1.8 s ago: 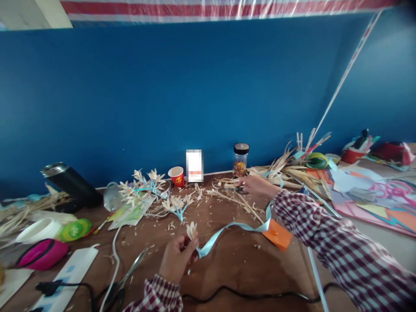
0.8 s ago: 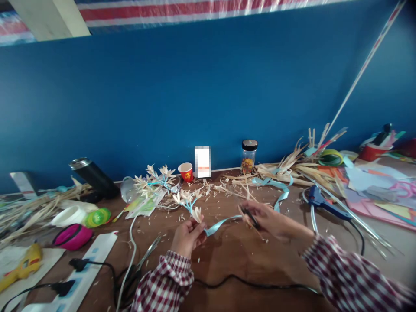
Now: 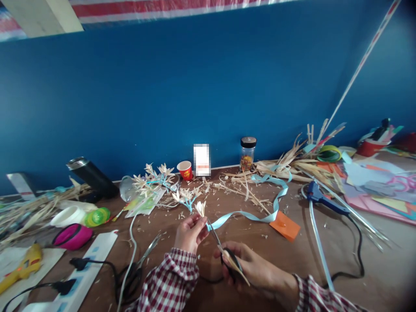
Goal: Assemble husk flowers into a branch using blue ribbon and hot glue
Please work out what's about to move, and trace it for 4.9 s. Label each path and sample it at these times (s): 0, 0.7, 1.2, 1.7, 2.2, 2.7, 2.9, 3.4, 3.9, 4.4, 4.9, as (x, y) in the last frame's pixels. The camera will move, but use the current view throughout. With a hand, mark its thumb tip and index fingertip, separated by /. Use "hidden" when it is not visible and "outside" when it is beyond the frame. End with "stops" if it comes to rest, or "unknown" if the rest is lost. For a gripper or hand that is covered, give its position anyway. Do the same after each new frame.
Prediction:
small cream husk flower: (202, 210) (203, 210) (203, 211) (204, 213) (206, 212) (206, 213) (206, 214) (208, 215) (207, 215) (209, 217) (211, 218)
small black-handled scissors: (225, 252) (226, 248) (227, 247) (228, 245) (230, 245) (231, 244) (230, 244) (231, 243) stops
right hand: (220, 252)/(218, 262) (220, 247)/(222, 259) (222, 246)/(220, 257) (224, 244)/(221, 257) (226, 244)/(222, 254) (226, 246)/(223, 255) (226, 246)/(225, 257) (227, 245)/(228, 257) (227, 246)/(232, 261) (227, 248)/(232, 261) (227, 248)/(228, 259)

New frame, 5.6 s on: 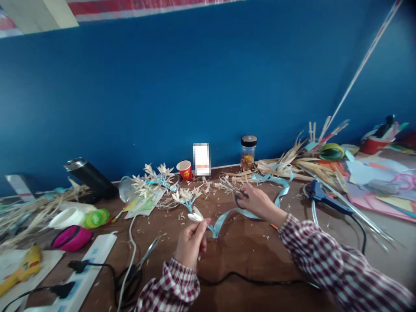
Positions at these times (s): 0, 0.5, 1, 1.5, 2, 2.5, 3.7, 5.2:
small cream husk flower: (196, 216) (192, 214) (192, 211) (184, 212) (194, 217) (196, 218) (193, 215) (204, 217)
long light blue ribbon: (278, 202) (272, 215) (270, 216) (277, 204) (272, 215) stops
left hand: (207, 221)/(210, 222) (202, 219)/(205, 222) (202, 218)/(204, 219) (195, 217)/(196, 220) (206, 221)/(208, 223) (209, 222)/(211, 226) (205, 219)/(206, 224) (213, 226)/(213, 221)
right hand: (241, 201)/(241, 195) (223, 213)/(221, 214) (216, 232)/(209, 223) (239, 207)/(236, 201) (208, 232)/(209, 226) (211, 231)/(210, 231) (210, 233)/(213, 220) (217, 231)/(217, 235)

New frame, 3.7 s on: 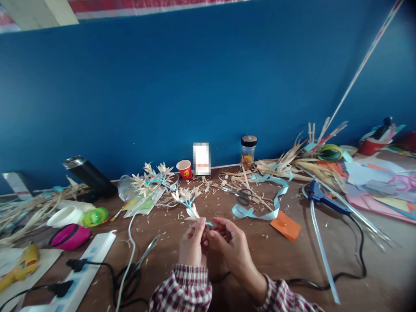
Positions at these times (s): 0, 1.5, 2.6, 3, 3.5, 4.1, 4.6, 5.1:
small cream husk flower: (194, 214) (204, 216) (208, 210) (208, 204) (209, 201) (210, 204) stops
left hand: (206, 219)/(206, 223) (213, 225)/(213, 221) (216, 224)/(213, 219) (216, 217)/(214, 213) (216, 212)/(214, 208) (217, 216)/(214, 212) stops
right hand: (210, 232)/(213, 219) (217, 230)/(217, 234) (236, 227)/(236, 240) (236, 236)/(239, 236) (235, 241)/(238, 241) (278, 219)/(273, 216) (299, 183)/(289, 176) (304, 216)/(302, 218)

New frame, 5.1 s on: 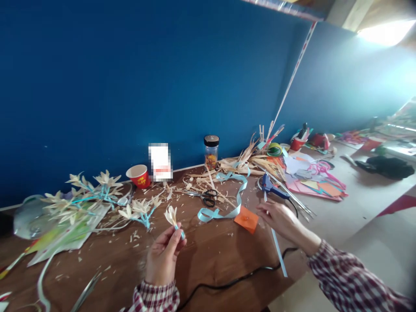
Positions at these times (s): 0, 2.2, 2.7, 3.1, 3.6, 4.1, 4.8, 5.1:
orange paper piece: (246, 219) (330, 197) (317, 203) stops
blue hot glue gun: (270, 185) (270, 185) (270, 185) (270, 185) (270, 185) (271, 184) (285, 171) (290, 176)
right hand: (260, 208)/(259, 210) (346, 192)/(338, 193) (272, 192)/(270, 186) (234, 205)/(229, 201) (274, 184)/(271, 183) (278, 191)/(275, 185) (291, 182)/(288, 176) (291, 186)/(289, 184)

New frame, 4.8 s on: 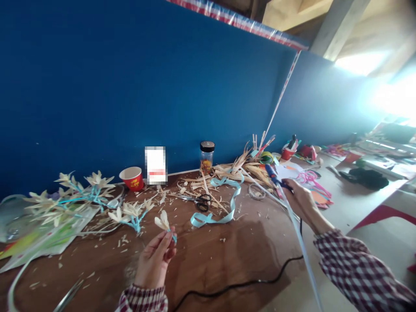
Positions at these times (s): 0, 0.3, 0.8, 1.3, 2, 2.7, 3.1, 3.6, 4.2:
blue hot glue gun: (275, 178) (279, 182) (240, 215) (212, 235) stops
right hand: (280, 188)/(278, 182) (280, 192)/(278, 190) (249, 220)/(242, 236) (221, 239)/(220, 260) (218, 240)/(216, 258) (218, 242)/(220, 260) (216, 244)/(217, 258) stops

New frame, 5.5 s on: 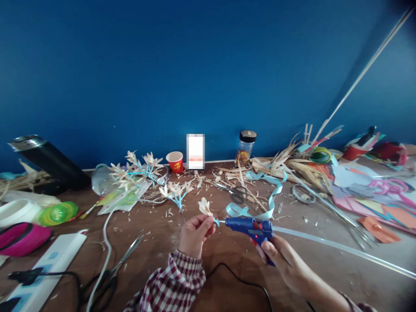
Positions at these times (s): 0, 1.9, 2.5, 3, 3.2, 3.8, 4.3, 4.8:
small cream husk flower: (205, 208) (202, 208) (203, 208) (197, 206) (202, 207) stops
blue hot glue gun: (254, 231) hidden (243, 244) (266, 225) (289, 209) (306, 193) (315, 190) (340, 189)
left hand: (214, 217)/(212, 221) (210, 215)/(207, 218) stops

